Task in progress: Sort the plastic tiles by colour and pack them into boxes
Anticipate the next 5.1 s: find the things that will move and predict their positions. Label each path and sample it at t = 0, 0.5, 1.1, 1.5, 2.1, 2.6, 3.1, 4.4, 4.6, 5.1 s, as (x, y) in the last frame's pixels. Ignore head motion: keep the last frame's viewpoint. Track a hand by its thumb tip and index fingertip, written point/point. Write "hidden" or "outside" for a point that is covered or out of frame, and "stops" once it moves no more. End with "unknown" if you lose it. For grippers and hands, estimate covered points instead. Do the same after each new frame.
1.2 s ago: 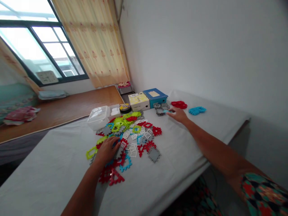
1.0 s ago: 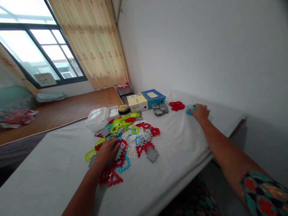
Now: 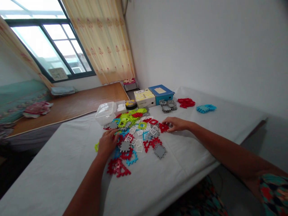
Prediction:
red plastic tile: (165, 126) (186, 103) hidden hidden hidden hidden hidden hidden hidden hidden
red triangular tile: hidden (161, 129) (161, 126) (165, 120) (188, 103) hidden hidden hidden hidden hidden
left hand: (118, 134)/(119, 131) (107, 135)/(107, 134) (110, 134)/(111, 133) (107, 133)/(109, 133) (106, 133)/(109, 134) (107, 133)/(109, 134) (108, 134)/(110, 134) stops
right hand: (168, 132)/(162, 125) (185, 104)/(188, 101) (164, 132)/(157, 125) (168, 123)/(162, 118) (186, 102)/(189, 100) (187, 106)/(184, 105) (177, 106)/(174, 104) unknown

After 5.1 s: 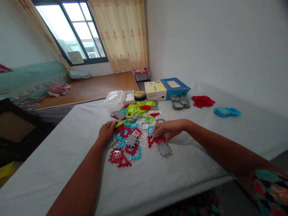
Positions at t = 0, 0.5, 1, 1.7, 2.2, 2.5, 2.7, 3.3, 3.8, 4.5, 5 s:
red square frame tile: (160, 139) (164, 139) (158, 140) (154, 138) (164, 106) (209, 89) (202, 97) hidden hidden hidden hidden
red triangular tile: (155, 115) (155, 115) (155, 115) (155, 115) (155, 115) (155, 115) (155, 115) (153, 114) (169, 109) (195, 99) hidden
right hand: (167, 141)/(153, 141) (164, 134)/(162, 132) (165, 142)/(158, 140) (162, 139)/(160, 140) (172, 106)/(170, 106) (210, 89)/(211, 89) (204, 94)/(205, 94) (156, 117)/(154, 115) (173, 108)/(172, 109) (192, 96)/(190, 97) (150, 145)/(145, 139)

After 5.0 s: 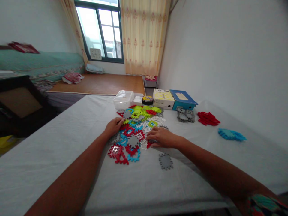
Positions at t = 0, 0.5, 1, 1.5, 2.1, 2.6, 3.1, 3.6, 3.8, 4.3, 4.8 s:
red triangular tile: (149, 143) (152, 133) (158, 125) (181, 115) hidden hidden hidden hidden hidden hidden hidden
red tile with white window: (140, 136) (140, 136) (140, 136) (140, 136) (140, 136) (140, 136) (140, 134) (154, 128) (165, 123) (214, 117) hidden
solid grey square tile: (166, 161) (166, 161) (166, 161) (166, 161) (166, 161) (155, 140) (155, 139) stops
grey tile with white window: (165, 142) (168, 147) (172, 151) (166, 139) stops
grey square tile: (156, 140) (159, 143) (162, 147) (162, 147) (162, 147) hidden hidden hidden hidden hidden hidden
right hand: (150, 148)/(146, 142) (154, 133)/(151, 132) (160, 122)/(159, 125) (182, 114)/(182, 112) (187, 121)/(184, 120) (159, 140)/(156, 140) (141, 138)/(142, 135) (157, 128)/(156, 128) (170, 123)/(168, 123) (216, 118)/(213, 117) (181, 122)/(178, 120)

